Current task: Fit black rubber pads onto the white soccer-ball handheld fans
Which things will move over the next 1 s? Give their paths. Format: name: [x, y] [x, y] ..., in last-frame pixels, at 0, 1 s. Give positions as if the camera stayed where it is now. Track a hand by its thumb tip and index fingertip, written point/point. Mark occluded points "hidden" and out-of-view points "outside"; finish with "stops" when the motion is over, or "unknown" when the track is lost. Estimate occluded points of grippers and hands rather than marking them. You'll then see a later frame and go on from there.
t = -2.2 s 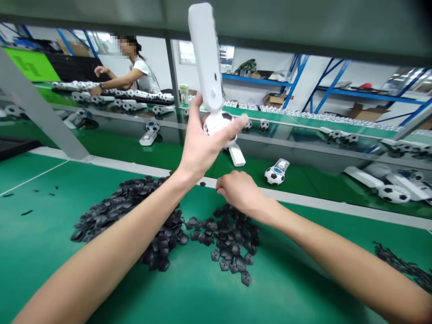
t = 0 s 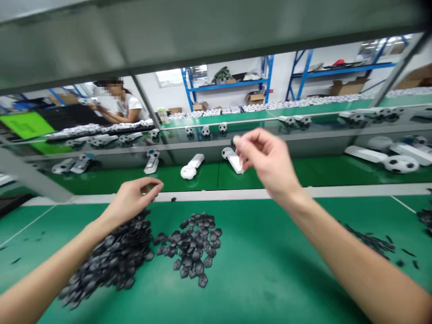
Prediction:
left hand: [166, 185]/[162, 188] [169, 200]/[167, 193]
right hand: [231, 142]/[239, 152] [211, 200]/[218, 207]

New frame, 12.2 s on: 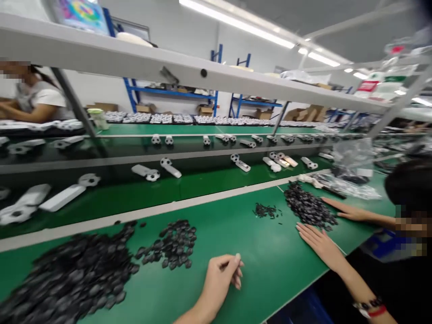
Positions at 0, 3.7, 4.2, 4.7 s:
left hand: [243, 252]/[243, 271] [243, 245]/[236, 255] [233, 238]/[231, 250] [243, 251]/[240, 265]

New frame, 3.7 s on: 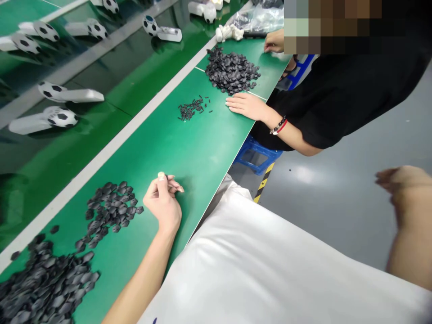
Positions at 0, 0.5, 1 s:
left hand: [165, 172]/[170, 181] [151, 175]/[163, 182] [164, 179]/[177, 186]

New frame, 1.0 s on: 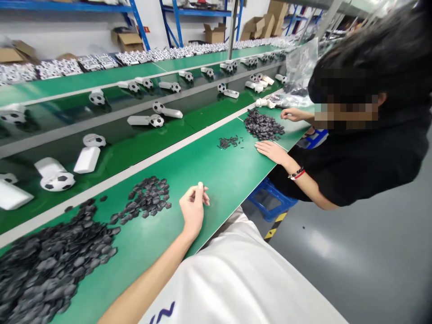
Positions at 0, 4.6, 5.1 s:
left hand: [205, 182]/[208, 193] [189, 182]/[197, 189] [192, 181]/[199, 191]

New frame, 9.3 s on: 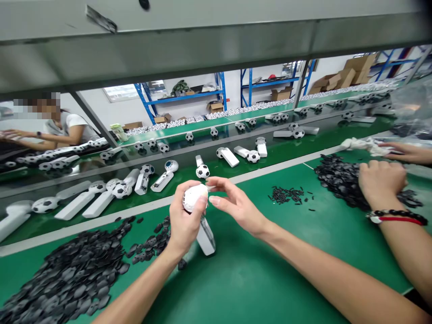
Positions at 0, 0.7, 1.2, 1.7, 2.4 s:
left hand: [206, 193]/[200, 187] [216, 200]/[210, 191] [211, 208]/[213, 194] [195, 209]/[208, 195] [191, 208]/[206, 197]
right hand: [208, 200]/[205, 185] [210, 208]/[199, 184] [210, 216]/[202, 189] [201, 214]/[196, 188] [201, 214]/[197, 189]

